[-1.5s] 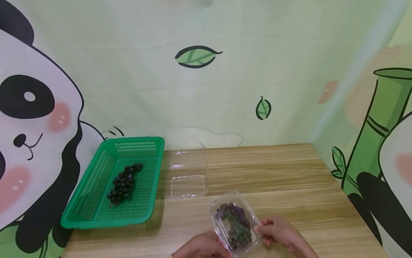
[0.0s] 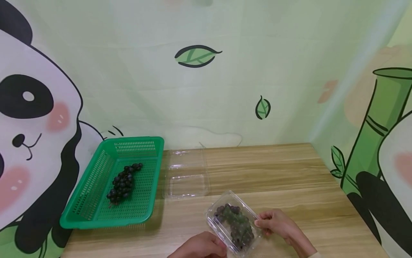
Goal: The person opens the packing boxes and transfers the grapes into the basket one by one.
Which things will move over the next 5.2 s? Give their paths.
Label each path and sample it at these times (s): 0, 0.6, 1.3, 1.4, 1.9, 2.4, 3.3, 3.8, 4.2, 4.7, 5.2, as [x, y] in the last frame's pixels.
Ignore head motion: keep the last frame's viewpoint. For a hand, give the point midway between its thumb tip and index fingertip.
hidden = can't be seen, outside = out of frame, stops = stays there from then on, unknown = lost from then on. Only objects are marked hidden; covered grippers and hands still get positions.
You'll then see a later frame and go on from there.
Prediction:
clear plastic clamshell box of grapes: [234, 224] [234, 224] [234, 224] [233, 224] [234, 225] [236, 223] [239, 220] [240, 219] stops
left hand: [223, 243] [204, 204] [205, 212] [205, 213] [205, 218] [207, 222] [210, 225] [212, 227] stops
right hand: [250, 217] [250, 217] [249, 215] [249, 214] [248, 209] [248, 203] [247, 196] [246, 193] [245, 192] stops

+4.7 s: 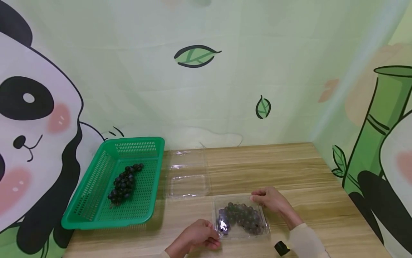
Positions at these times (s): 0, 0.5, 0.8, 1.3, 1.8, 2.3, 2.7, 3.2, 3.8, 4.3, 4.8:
right hand: [246, 190] [246, 189] [246, 189] [246, 188] [246, 187] [247, 187] [248, 187] [247, 186] [243, 188] [238, 192] [234, 197]

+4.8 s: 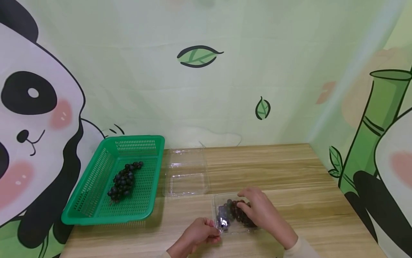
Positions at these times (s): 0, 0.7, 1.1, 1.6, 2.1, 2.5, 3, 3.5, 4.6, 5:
right hand: [233, 195] [224, 203] [220, 207] [216, 215] [213, 219] [213, 221] stops

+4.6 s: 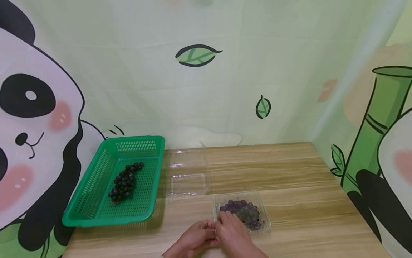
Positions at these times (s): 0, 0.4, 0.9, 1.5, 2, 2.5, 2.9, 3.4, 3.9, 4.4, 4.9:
right hand: [215, 222] [216, 223] [218, 222] [218, 222] [217, 222] [217, 221] [216, 219] [215, 218] [217, 216] [219, 212] [221, 212]

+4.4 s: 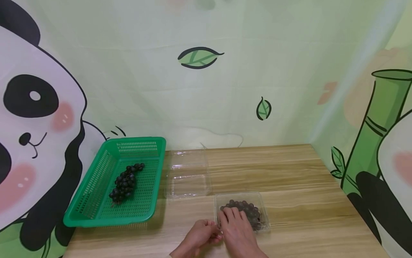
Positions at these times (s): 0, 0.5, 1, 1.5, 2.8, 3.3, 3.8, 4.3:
right hand: [219, 213] [222, 213] [230, 213] [234, 212] [247, 212] [250, 212] [254, 212] [258, 210]

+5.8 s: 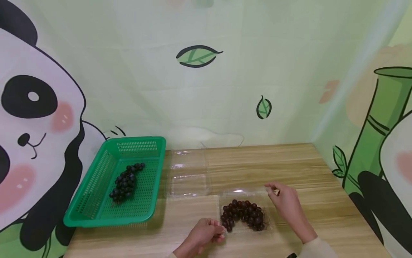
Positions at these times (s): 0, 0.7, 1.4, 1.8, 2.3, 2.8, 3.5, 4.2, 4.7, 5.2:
clear plastic clamshell box of grapes: [245, 211] [244, 209] [244, 205] stops
right hand: [259, 183] [255, 177] [254, 178] [254, 180] [252, 180] [253, 182] [252, 183] [251, 183] [253, 184] [256, 193]

